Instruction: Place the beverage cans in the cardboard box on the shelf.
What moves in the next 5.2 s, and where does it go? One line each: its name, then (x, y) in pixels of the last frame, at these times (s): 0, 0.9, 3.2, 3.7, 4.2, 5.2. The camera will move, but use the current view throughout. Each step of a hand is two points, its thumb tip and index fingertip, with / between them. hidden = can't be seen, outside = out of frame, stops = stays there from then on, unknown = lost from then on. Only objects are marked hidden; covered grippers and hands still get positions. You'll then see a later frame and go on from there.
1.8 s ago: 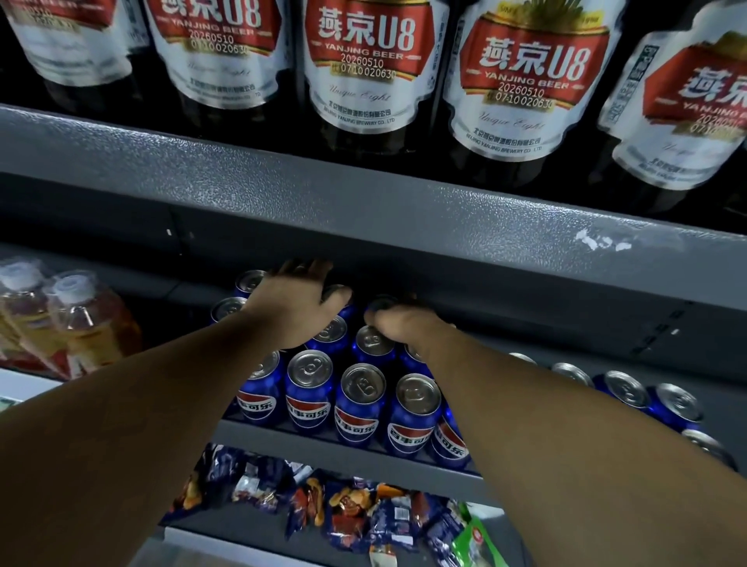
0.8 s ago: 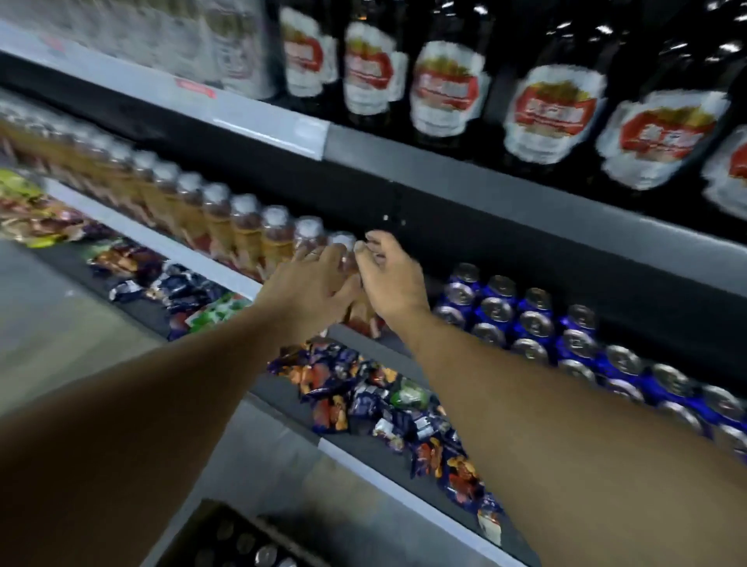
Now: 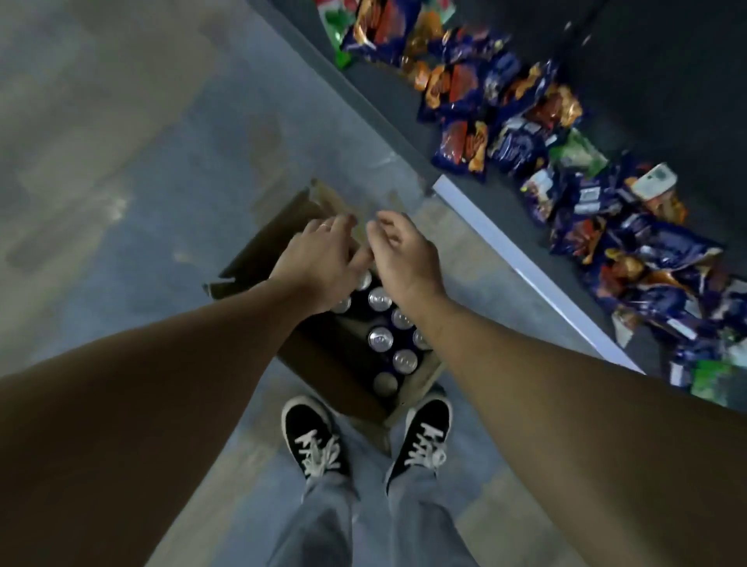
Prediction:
left hand: (369, 242)/(352, 226) (385, 351)/(386, 329) unknown
right hand: (369, 223)/(375, 216) (391, 301)/(389, 298) unknown

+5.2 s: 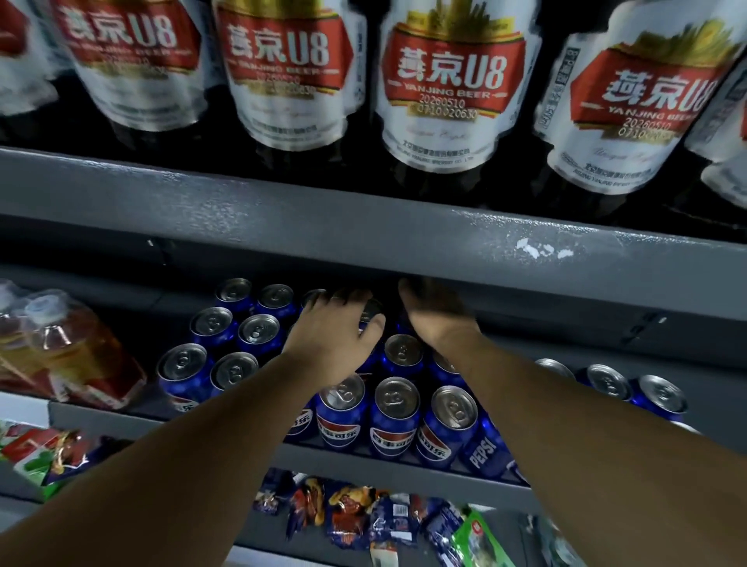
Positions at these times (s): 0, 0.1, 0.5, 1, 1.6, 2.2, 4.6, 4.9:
blue Pepsi can: hidden hidden hidden outside outside hidden (487, 305) (456, 310)
left hand: (382, 315)/(369, 309) (365, 312)/(355, 297) (139, 348)/(145, 308) outside outside outside (458, 283)/(438, 270) (433, 302)/(413, 281)
right hand: (398, 278)/(406, 291) (383, 272)/(387, 287) (139, 292)/(178, 263) outside outside outside (461, 291)/(489, 276) (435, 321)/(462, 290)

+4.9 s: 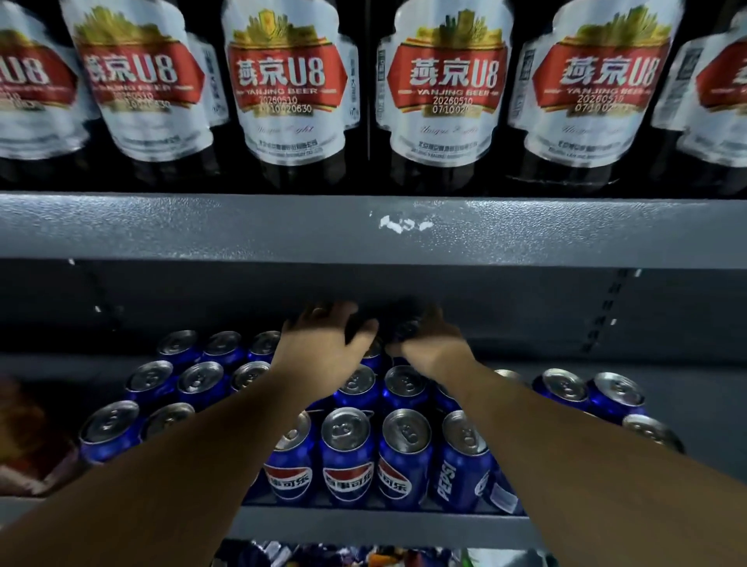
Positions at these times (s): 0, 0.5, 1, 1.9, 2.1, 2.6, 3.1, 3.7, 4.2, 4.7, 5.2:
blue Pepsi can: (405, 333) (407, 343) (408, 353) stops
left hand: (374, 323)/(356, 307) (370, 337)/(353, 324) (263, 305)/(254, 291) outside outside outside outside outside outside outside outside
right hand: (386, 347)/(412, 314) (379, 352)/(403, 349) (272, 283)/(292, 281) outside outside outside outside outside outside outside outside

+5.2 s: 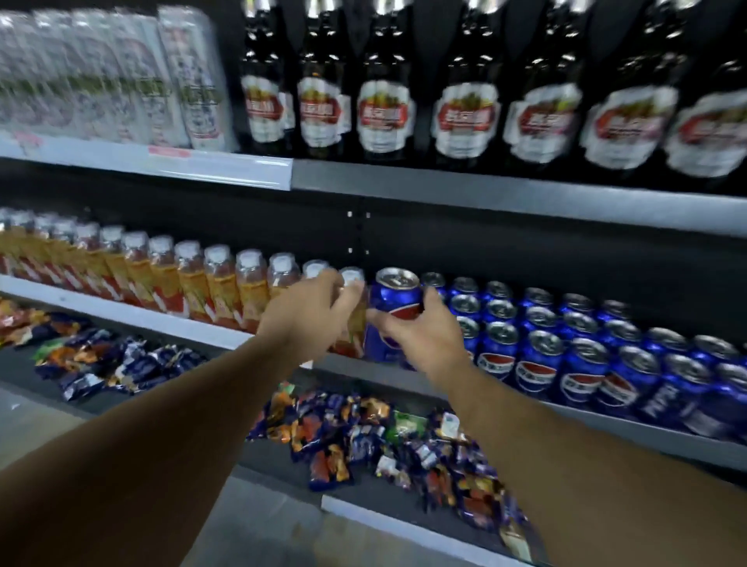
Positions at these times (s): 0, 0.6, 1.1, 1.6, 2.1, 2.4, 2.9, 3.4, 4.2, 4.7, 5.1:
blue Pepsi can: (393, 313) (728, 278) (682, 301) hidden hidden hidden (660, 321) stops
blue Pepsi can: outside outside outside outside outside outside outside outside outside outside (211, 526)
left hand: (358, 278)/(346, 288) (646, 267)/(599, 272) (639, 273)/(605, 273) (622, 288)/(594, 283) (630, 290)/(596, 273) (611, 287)/(576, 265) (377, 326)/(362, 296) outside/(217, 553) outside outside (226, 515)/(207, 501)
right hand: (366, 308)/(396, 295) (682, 263)/(697, 266) (653, 306)/(676, 279) (634, 326)/(638, 332) (653, 273)/(643, 265) (617, 278)/(630, 246) (377, 317)/(380, 274) outside/(237, 527) outside outside outside/(219, 488)

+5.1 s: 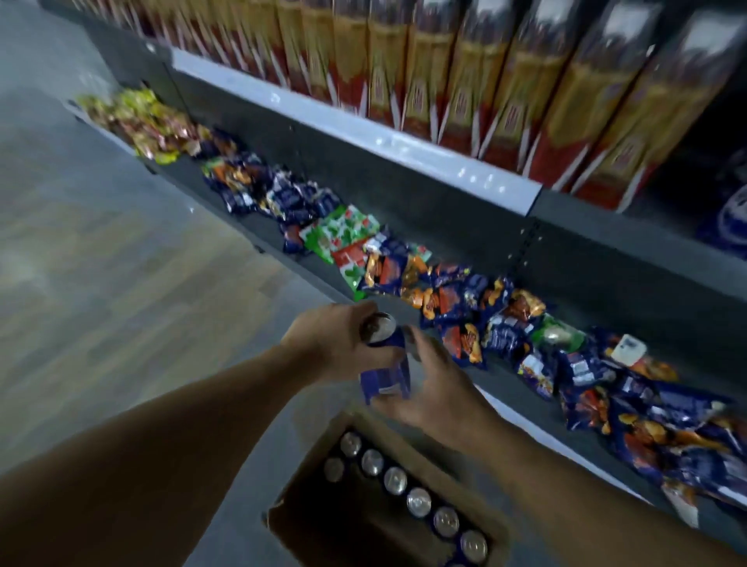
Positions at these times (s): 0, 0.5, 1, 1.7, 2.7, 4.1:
blue Pepsi can: (383, 357) outside hidden hidden hidden hidden
left hand: (402, 351)/(377, 329) outside/(565, 34) outside outside outside outside
right hand: (367, 396)/(392, 321) (568, 107)/(633, 71) outside outside outside outside

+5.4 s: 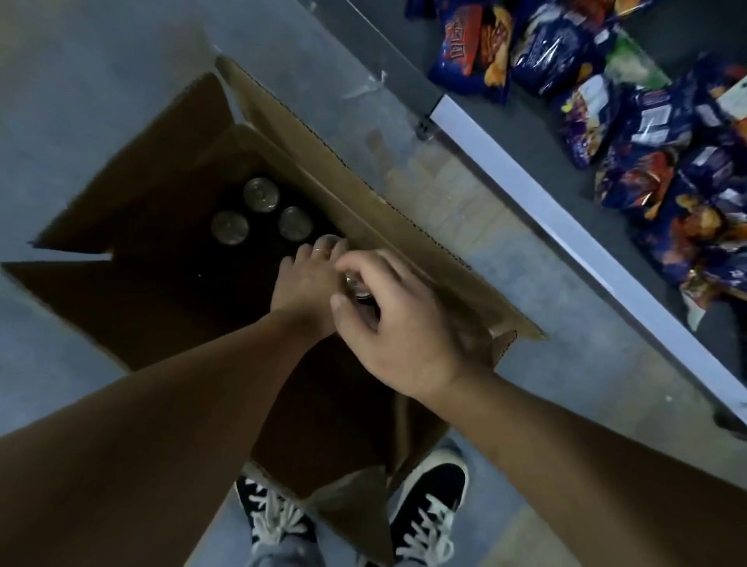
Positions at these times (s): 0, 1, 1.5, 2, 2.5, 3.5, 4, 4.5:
left hand: (354, 281)/(345, 242) (333, 236)/(323, 183) unknown
right hand: (334, 294)/(335, 262) (358, 279)/(392, 197) unknown

